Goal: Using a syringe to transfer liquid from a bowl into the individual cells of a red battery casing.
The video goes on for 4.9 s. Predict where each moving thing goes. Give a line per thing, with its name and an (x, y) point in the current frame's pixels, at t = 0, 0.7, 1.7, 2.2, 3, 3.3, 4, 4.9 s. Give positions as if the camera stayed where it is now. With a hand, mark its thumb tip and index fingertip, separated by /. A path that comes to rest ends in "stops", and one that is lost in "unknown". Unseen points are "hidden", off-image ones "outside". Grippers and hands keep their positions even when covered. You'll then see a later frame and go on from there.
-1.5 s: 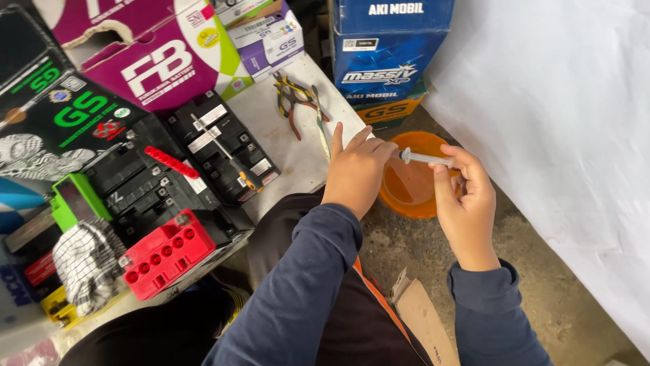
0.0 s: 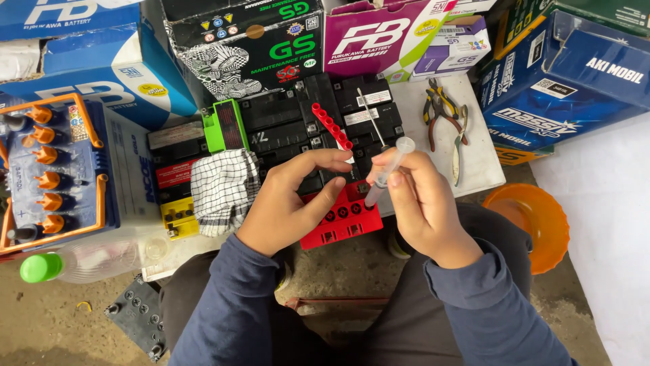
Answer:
clear plastic syringe: (389, 172) (388, 181) (377, 193) (382, 194) (385, 192) (383, 196) (378, 205) (378, 206)
left hand: (338, 187)/(347, 157) (340, 183)/(349, 162) (343, 190)/(363, 169) (360, 216)/(387, 191) (361, 217)/(394, 194) (358, 217)/(394, 196) (351, 221)/(388, 190) (355, 222)/(389, 186)
right hand: (390, 176)/(378, 162) (392, 182)/(373, 168) (380, 198)/(366, 194) (384, 216)/(373, 204) (392, 213)/(376, 180) (408, 159)/(402, 134) (365, 168)/(346, 144) (365, 166)/(345, 146)

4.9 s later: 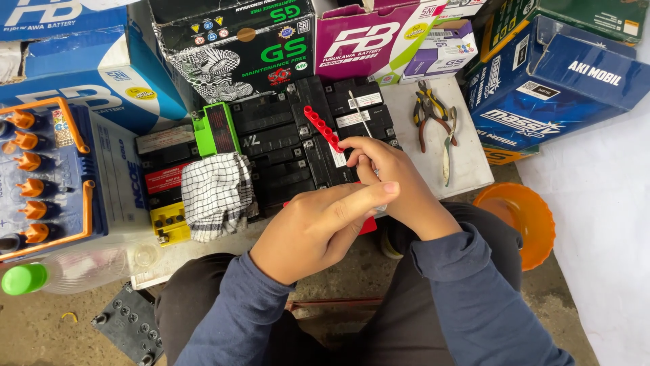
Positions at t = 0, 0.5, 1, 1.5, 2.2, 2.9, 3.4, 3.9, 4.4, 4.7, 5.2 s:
left hand: (357, 223)/(392, 186) (356, 223)/(392, 187) (357, 223)/(393, 187) (359, 223)/(391, 189) (361, 218)/(390, 190) (360, 219)/(389, 193) (360, 219)/(389, 195) (358, 220)/(387, 197) stops

